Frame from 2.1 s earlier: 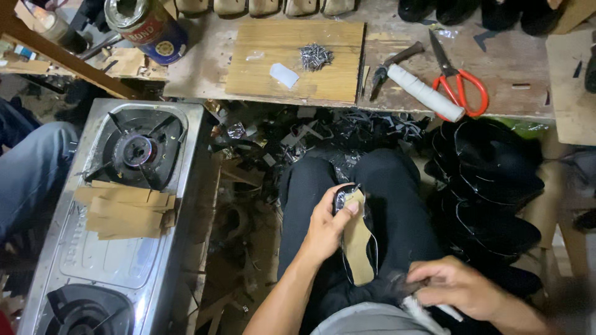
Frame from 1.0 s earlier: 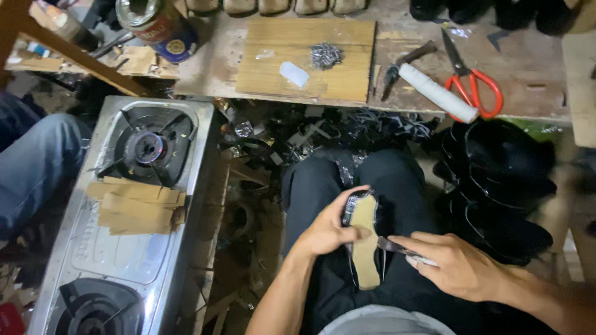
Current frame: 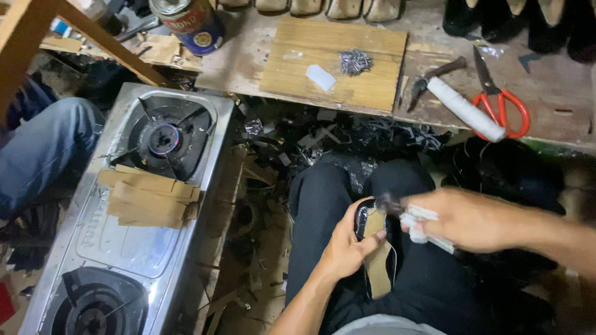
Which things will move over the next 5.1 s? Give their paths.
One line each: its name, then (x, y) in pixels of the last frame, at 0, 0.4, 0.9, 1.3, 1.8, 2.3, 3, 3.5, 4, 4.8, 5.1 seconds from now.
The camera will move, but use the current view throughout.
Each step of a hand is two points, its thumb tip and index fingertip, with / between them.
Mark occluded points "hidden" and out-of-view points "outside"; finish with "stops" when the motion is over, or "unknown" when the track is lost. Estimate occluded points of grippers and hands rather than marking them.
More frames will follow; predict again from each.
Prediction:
black shoe on a last with tan insole: (375, 248) (397, 242) (407, 242) (396, 244) (373, 216) (372, 223) (380, 230) (380, 227) (380, 230) stops
lasting pliers with white-wrapped handles: (413, 220) (446, 250) (445, 228) (434, 249) (402, 222) (399, 249) (421, 243) (406, 235) (411, 234) (405, 235) (401, 244)
left hand: (382, 235)/(373, 202) (405, 252)/(393, 210) (410, 256)/(402, 212) (404, 253)/(394, 214) (355, 216)/(360, 186) (355, 215)/(368, 195) (386, 245)/(379, 205) (373, 227)/(377, 197) (380, 242)/(379, 202) (369, 240)/(372, 202) (365, 229)/(367, 203)
right hand: (409, 223)/(402, 223) (451, 259)/(442, 254) (460, 245)/(434, 227) (437, 262)/(429, 229) (421, 233)/(398, 195) (397, 260)/(383, 246) (436, 261)/(407, 238) (417, 246)/(397, 208) (439, 252)/(405, 213) (420, 248)/(399, 215) (405, 257)/(389, 217)

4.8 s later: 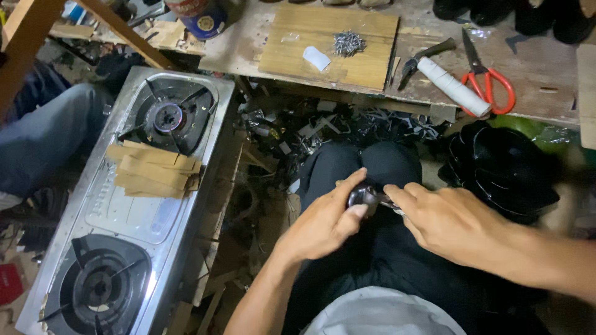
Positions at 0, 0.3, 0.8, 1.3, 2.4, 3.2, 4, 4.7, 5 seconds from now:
black shoe on a last with tan insole: (363, 199) (364, 198) (362, 200) (360, 201) (365, 206) (367, 215) (363, 216) (364, 213) (360, 210)
lasting pliers with white-wrapped handles: (395, 207) (389, 213) (380, 216) (379, 218) (392, 232) (391, 244) (376, 246) (381, 259) (374, 253)
left hand: (359, 207)/(362, 174) (354, 196)/(357, 173) (347, 195)/(352, 176) (346, 200)/(352, 182) (359, 208)/(359, 187) (360, 218)/(361, 194) (352, 223)/(356, 200) (347, 227)/(351, 203) (344, 224)/(348, 201)
right hand: (409, 219)/(390, 188) (393, 225)/(378, 188) (381, 225)/(371, 190) (378, 228)/(371, 193) (394, 248)/(385, 210) (389, 256)/(380, 227) (377, 261)/(374, 230) (377, 259)/(364, 268) (369, 256)/(366, 262)

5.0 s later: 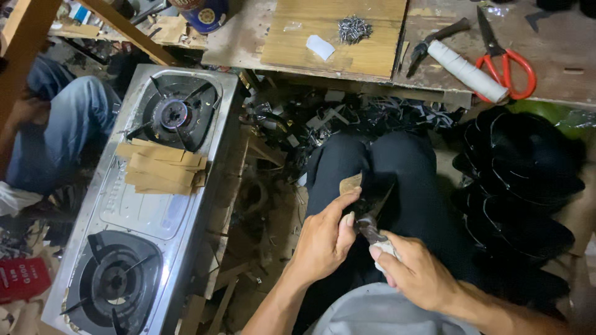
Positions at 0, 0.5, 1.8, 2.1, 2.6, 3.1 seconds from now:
black shoe on a last with tan insole: (367, 205) (365, 206) (366, 203) (361, 205) (355, 207) (379, 210)
lasting pliers with white-wrapped handles: (382, 248) (381, 256) (380, 242) (388, 227) (367, 252) (383, 264)
left hand: (350, 219)/(355, 195) (344, 221)/(350, 198) (344, 217)/(350, 200) (330, 203)/(337, 188) (321, 192)/(332, 181) (387, 144)/(392, 144)
right hand: (377, 250)/(374, 257) (377, 257)/(362, 264) (376, 251)/(384, 253) (369, 235)/(368, 226) (362, 259)/(376, 259) (436, 67)/(450, 37)

